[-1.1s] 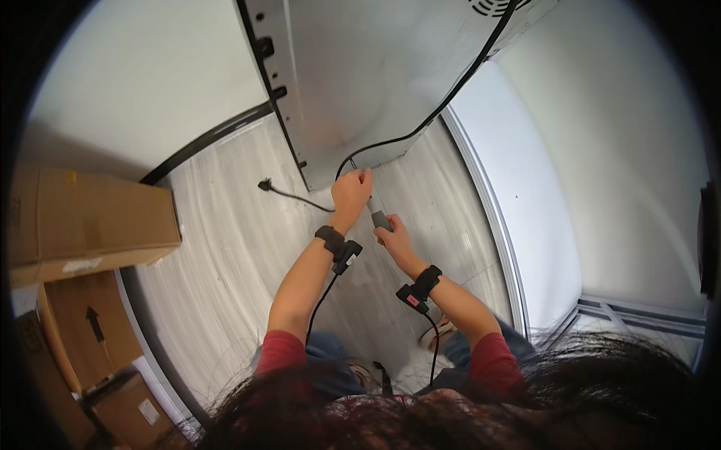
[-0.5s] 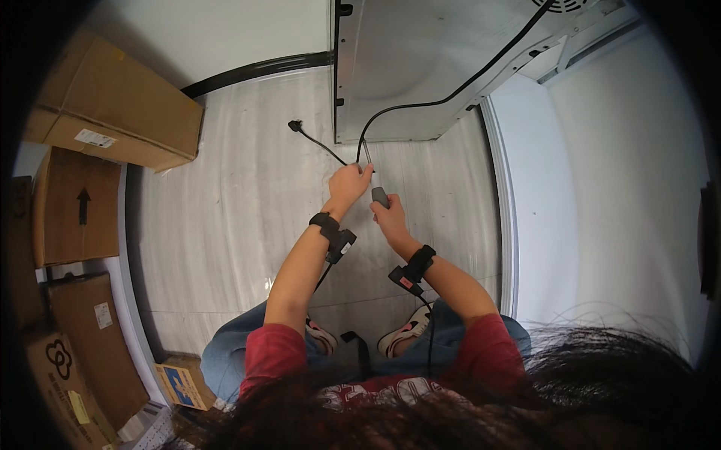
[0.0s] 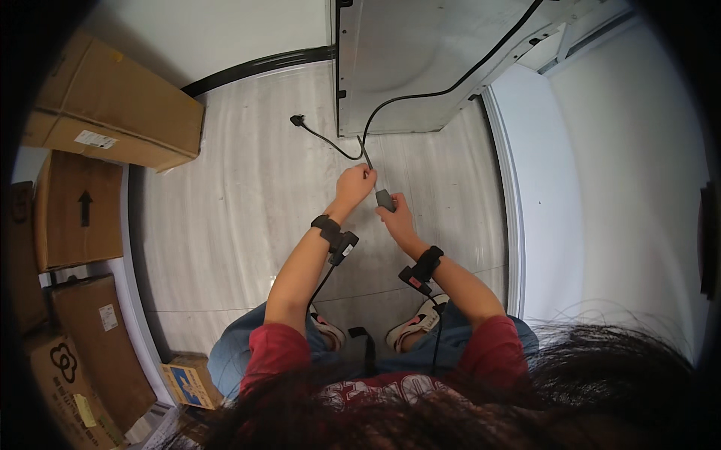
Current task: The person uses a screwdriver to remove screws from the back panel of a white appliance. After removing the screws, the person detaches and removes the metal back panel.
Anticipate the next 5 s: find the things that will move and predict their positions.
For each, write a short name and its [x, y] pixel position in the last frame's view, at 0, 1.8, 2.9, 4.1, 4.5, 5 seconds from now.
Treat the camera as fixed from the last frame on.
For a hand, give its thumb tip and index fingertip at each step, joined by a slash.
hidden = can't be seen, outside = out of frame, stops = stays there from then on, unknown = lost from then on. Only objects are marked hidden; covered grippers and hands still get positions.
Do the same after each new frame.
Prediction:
gray-handled screwdriver: [379, 189] [364, 154] [363, 152] [372, 151] stops
right hand: [377, 207]/[387, 202] [363, 175]/[372, 164] [362, 178]/[372, 159] [374, 174]/[384, 167] [378, 164]/[385, 157] [377, 161]/[377, 158]

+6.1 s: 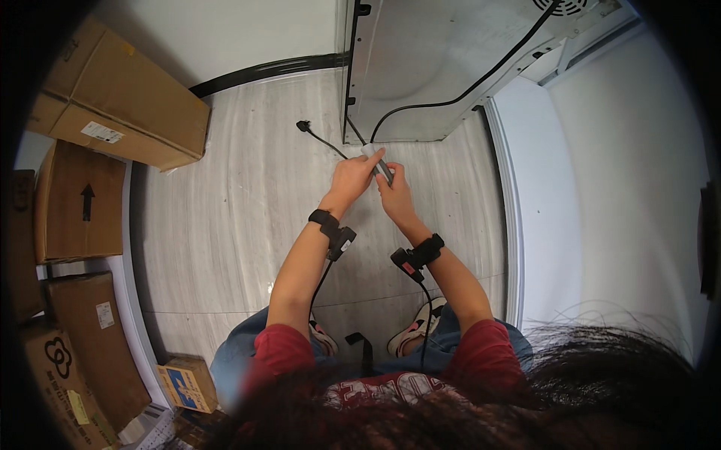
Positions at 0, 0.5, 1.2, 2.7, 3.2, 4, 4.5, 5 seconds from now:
left hand: [367, 169]/[381, 149] [374, 173]/[383, 156] [371, 175]/[378, 156] [363, 176]/[375, 158] [368, 169]/[373, 147] [366, 174]/[377, 156] [368, 171]/[381, 148] [364, 176]/[370, 162]
right hand: [379, 175]/[387, 167] [381, 177]/[390, 167] [377, 177]/[385, 170] [371, 184]/[379, 169] [373, 179]/[380, 171] [374, 177]/[385, 165] [377, 183]/[386, 169] [370, 178]/[368, 179]

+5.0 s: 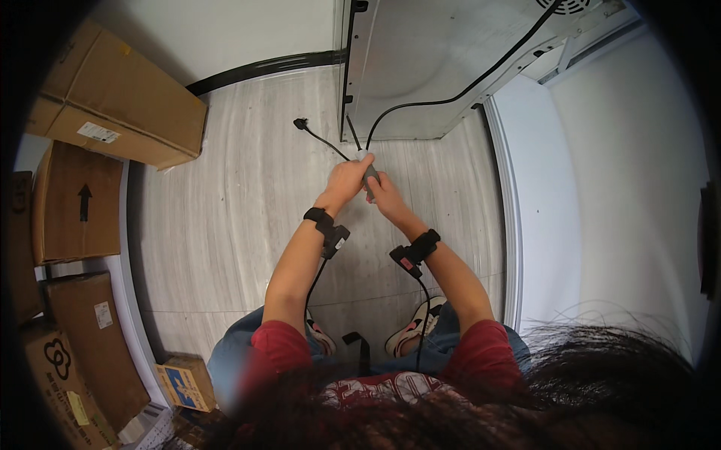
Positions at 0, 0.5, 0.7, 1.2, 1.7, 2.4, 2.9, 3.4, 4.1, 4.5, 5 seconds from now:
gray-handled screwdriver: [364, 157] [368, 160] [365, 160] [366, 158] [364, 156] [374, 155] [381, 159] [385, 152] [381, 150] [379, 152] [384, 163]
left hand: [363, 175]/[369, 161] [365, 178]/[373, 163] [363, 178]/[371, 163] [364, 176]/[371, 161] [364, 175]/[372, 158] [370, 172]/[381, 145] [376, 165]/[382, 146] [377, 159]/[384, 142] [379, 162]/[384, 142] stops
right hand: [369, 178]/[367, 179] [373, 179]/[372, 180] [371, 179]/[370, 181] [372, 177]/[370, 179] [370, 175]/[370, 178] [375, 179]/[387, 165] [386, 168]/[393, 157] [395, 161]/[401, 150] [385, 169]/[393, 157] [383, 173]/[389, 163] [384, 181]/[392, 166]

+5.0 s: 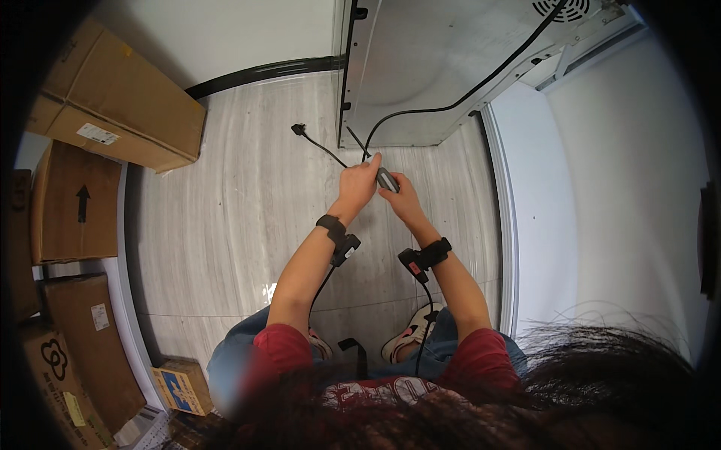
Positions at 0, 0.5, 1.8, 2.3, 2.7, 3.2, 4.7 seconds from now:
gray-handled screwdriver: [380, 171] [380, 184] [386, 183] [364, 178] stops
left hand: [370, 174]/[377, 154] [343, 159]/[334, 143] [346, 154]/[341, 162] [356, 174]/[349, 184] [359, 180]/[356, 187] [358, 180]/[356, 185] [369, 179]/[360, 192]
right hand: [379, 189]/[387, 175] [395, 205]/[397, 190] [401, 202]/[403, 190] [365, 198]/[378, 187] [360, 198]/[372, 189] [358, 197]/[371, 188] [366, 202]/[372, 188]

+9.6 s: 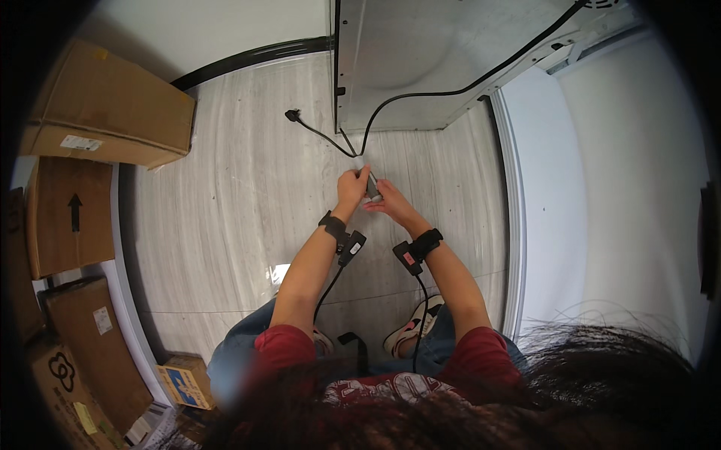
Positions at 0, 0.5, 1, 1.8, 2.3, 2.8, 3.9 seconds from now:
gray-handled screwdriver: [360, 164] [359, 163] [357, 162] [353, 163] [357, 165] [366, 183] [381, 197]
left hand: [367, 164]/[361, 180] [364, 162]/[361, 176] [363, 161]/[360, 177] [360, 161]/[356, 177] [359, 165]/[357, 177] [348, 153]/[344, 164] [349, 149]/[348, 153]
right hand: [370, 184]/[370, 179] [369, 184]/[372, 177] [373, 182]/[372, 176] [368, 184]/[364, 182] [370, 185]/[368, 177] [370, 210]/[369, 197] [390, 225]/[390, 205]

